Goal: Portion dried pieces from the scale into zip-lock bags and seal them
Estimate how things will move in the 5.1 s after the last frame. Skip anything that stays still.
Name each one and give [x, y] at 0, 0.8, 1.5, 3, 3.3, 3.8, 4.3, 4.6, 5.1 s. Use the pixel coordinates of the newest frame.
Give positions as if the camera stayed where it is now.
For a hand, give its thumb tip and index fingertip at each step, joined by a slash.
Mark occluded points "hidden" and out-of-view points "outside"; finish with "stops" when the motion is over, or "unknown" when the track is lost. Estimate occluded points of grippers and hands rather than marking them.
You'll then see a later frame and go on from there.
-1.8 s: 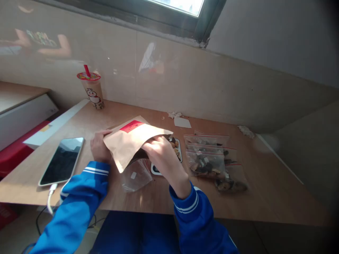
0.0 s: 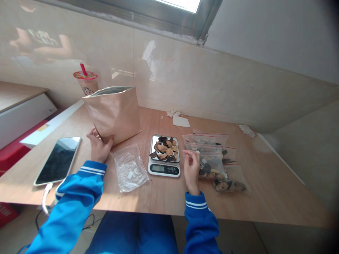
clear zip-lock bag: [130, 169] [130, 169] [130, 169] [130, 169] [130, 169] [130, 169] [147, 169] [146, 164] [135, 147]
dark dried slice: hidden [173, 159] [175, 164] [186, 178] stops
left hand: [112, 136]/[95, 126] [116, 151]/[120, 150] [137, 167]/[138, 154] [135, 165]/[137, 154] [135, 165]/[138, 154] [135, 165]/[138, 154] [142, 176]/[154, 167] [140, 174]/[151, 165] [124, 150]/[126, 142]
right hand: [188, 154]/[183, 152] [174, 160]/[171, 155] [169, 162]/[168, 161] [186, 179]/[185, 177] [186, 179]/[185, 178] [186, 179]/[186, 178] [155, 170]/[157, 170] [157, 167]/[160, 161] [167, 158]/[170, 146]

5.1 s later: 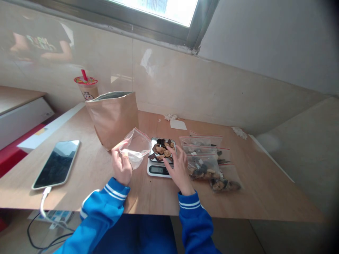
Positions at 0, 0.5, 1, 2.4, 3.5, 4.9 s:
pile of dried pieces: [162, 150] [160, 148] [163, 148] [162, 145] [162, 146] [137, 150]
right hand: [165, 159]/[168, 147] [166, 157]/[164, 152] [166, 155]/[166, 153] [159, 177]/[152, 175] [151, 150]/[154, 146] [159, 146]/[162, 137]

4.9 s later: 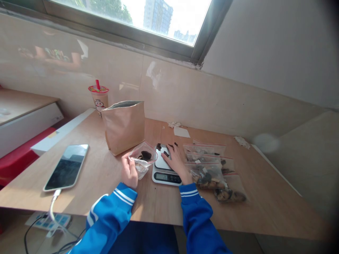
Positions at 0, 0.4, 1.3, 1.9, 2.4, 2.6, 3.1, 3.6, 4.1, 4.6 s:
clear zip-lock bag: [142, 159] [142, 160] [142, 160] [144, 161] [144, 161] [144, 161] [146, 161] [149, 173] [152, 181] [153, 182]
pile of dried pieces: [144, 157] [144, 157] [144, 157] [146, 158] [146, 158] [146, 159] [145, 160] [148, 176] [149, 183] [147, 181]
left hand: [131, 158]/[132, 153] [132, 157]/[133, 154] [133, 158]/[134, 153] [135, 158]/[136, 153] [135, 158]/[136, 154] [136, 158]/[137, 153] [136, 161]/[140, 153] [136, 163]/[135, 153] [141, 164]/[146, 166] [141, 164]/[145, 164]
right hand: [164, 153]/[167, 144] [172, 150]/[168, 150] [161, 148]/[156, 144] [172, 144]/[168, 141] [174, 143]/[172, 142] [167, 143]/[167, 138] [144, 172]/[157, 155] [160, 173]/[155, 166] [174, 176]/[163, 177] [173, 177]/[168, 170]

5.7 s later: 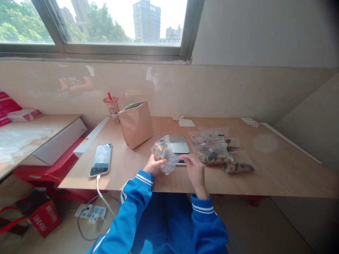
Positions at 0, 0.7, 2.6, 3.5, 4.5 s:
clear zip-lock bag: [165, 155] [162, 154] [165, 152] [166, 152] [176, 166]
pile of dried pieces: [162, 150] [158, 150] [161, 150] [162, 154] [176, 170]
right hand: [184, 157]/[179, 159] [173, 160]/[177, 154] [178, 157]/[178, 160] [194, 155]/[195, 158] [191, 153]/[189, 155]

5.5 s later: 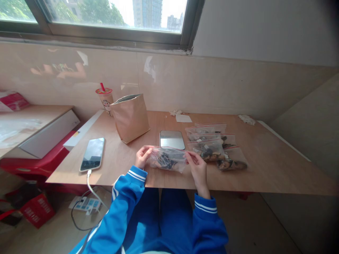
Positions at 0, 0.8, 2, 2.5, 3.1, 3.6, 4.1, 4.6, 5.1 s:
left hand: [153, 148]/[154, 148] [155, 149]/[156, 148] [156, 151]/[154, 151] [155, 152]/[152, 153] [157, 152]/[155, 152] [156, 152]/[154, 151] [156, 153]/[155, 153] [155, 152]/[155, 152] [159, 155]/[158, 156]
right hand: [186, 154]/[185, 152] [189, 151]/[187, 151] [183, 152]/[181, 152] [184, 152]/[183, 153] [180, 154]/[178, 154] [180, 153]/[177, 150] [173, 154]/[172, 154] [172, 155]/[171, 153] [168, 157]/[167, 158]

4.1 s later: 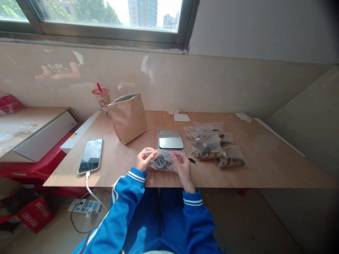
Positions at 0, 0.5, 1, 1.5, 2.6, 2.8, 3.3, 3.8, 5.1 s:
brown paper pouch: [128, 118] [128, 118] [128, 118] [128, 118] [128, 118] [128, 118] [128, 118] [128, 118] [144, 135]
clear zip-lock bag: [164, 161] [162, 160] [162, 162] [161, 162] [162, 163] [208, 161] [216, 159] [213, 151] [213, 151]
pile of dried pieces: [162, 164] [160, 163] [161, 164] [159, 164] [160, 167] [207, 167] [215, 162] [212, 154] [212, 154]
left hand: [155, 153]/[154, 153] [154, 152]/[154, 152] [158, 155]/[157, 156] [158, 155]/[158, 156] [144, 146]/[160, 156] [147, 146]/[159, 154] [145, 147]/[145, 162] [140, 146]/[135, 145] [134, 146]/[130, 139]
right hand: [172, 153]/[171, 153] [171, 154]/[170, 153] [167, 156]/[166, 158] [165, 157]/[164, 156] [182, 151]/[172, 159] [221, 145]/[211, 149] [202, 152]/[207, 146] [193, 164]/[188, 161] [157, 130]/[150, 129]

